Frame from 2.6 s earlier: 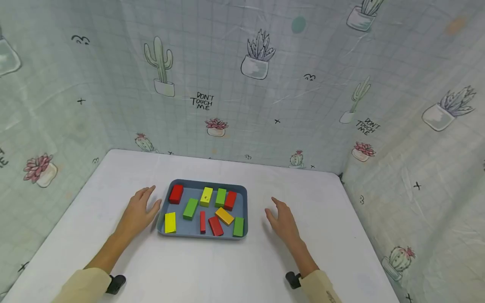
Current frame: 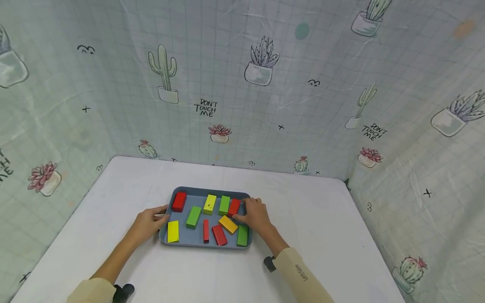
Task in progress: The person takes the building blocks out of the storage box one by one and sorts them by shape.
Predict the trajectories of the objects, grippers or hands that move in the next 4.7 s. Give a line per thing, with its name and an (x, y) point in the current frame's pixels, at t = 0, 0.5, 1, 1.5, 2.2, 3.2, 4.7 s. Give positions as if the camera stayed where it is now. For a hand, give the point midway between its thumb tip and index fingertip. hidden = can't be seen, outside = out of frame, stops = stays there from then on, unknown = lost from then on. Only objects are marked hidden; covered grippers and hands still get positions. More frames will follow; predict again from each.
red rectangular block: (234, 207) (234, 207) (236, 206) (247, 199) (261, 209) stops
right hand: (236, 209) (233, 208) (236, 208) (247, 200) (261, 210) (259, 203) (225, 207)

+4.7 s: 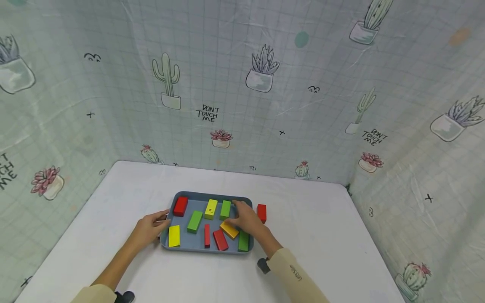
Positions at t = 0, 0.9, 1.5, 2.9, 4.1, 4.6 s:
green rectangular block: (226, 210) (227, 210) (233, 206) (271, 203) (273, 213) (272, 213)
right hand: (227, 212) (226, 211) (232, 208) (270, 204) (272, 215) (273, 208)

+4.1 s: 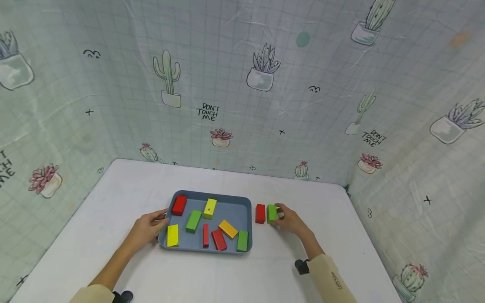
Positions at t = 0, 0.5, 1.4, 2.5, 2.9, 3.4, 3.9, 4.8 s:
right hand: (272, 214) (272, 208) (242, 207) (226, 208) (218, 208) (214, 208) stops

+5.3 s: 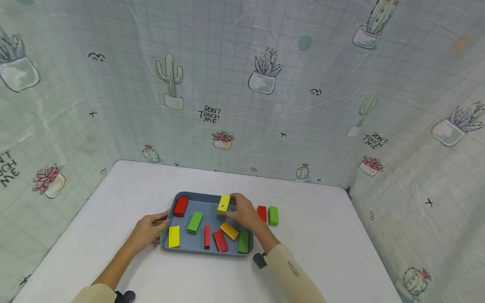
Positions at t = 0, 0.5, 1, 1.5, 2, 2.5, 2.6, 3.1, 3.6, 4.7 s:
yellow block with a dark dot: (224, 205) (244, 199) (270, 198) (285, 203) (286, 212) (283, 217) stops
right hand: (224, 206) (244, 200) (272, 199) (286, 204) (286, 213) (284, 218) (285, 218) (285, 218) (285, 210) (252, 197)

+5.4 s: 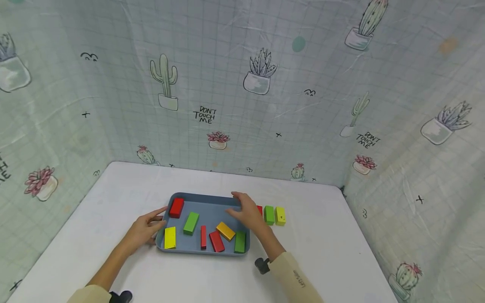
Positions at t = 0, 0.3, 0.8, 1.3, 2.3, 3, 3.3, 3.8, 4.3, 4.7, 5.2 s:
green rectangular block: (191, 223) (191, 223) (191, 223) (191, 223) (190, 222) (201, 218) (209, 215) (217, 213) (224, 214) (233, 212) (240, 211)
right hand: (227, 203) (213, 207) (199, 215) (194, 221) (190, 223) (202, 218) (208, 215) (216, 213) (224, 215) (232, 213) (239, 211)

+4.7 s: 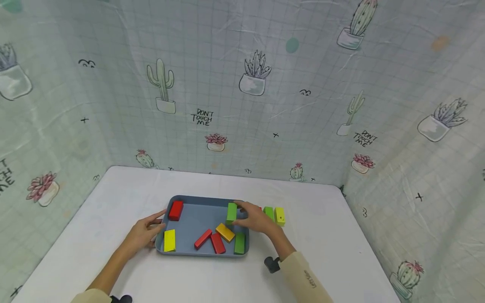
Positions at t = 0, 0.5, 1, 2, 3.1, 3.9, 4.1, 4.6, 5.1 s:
green rectangular block: (232, 213) (239, 212) (246, 211) (268, 211) (286, 212) (292, 215) (294, 218) (292, 219) (291, 217)
right hand: (231, 214) (238, 212) (246, 211) (268, 210) (287, 212) (293, 214) stops

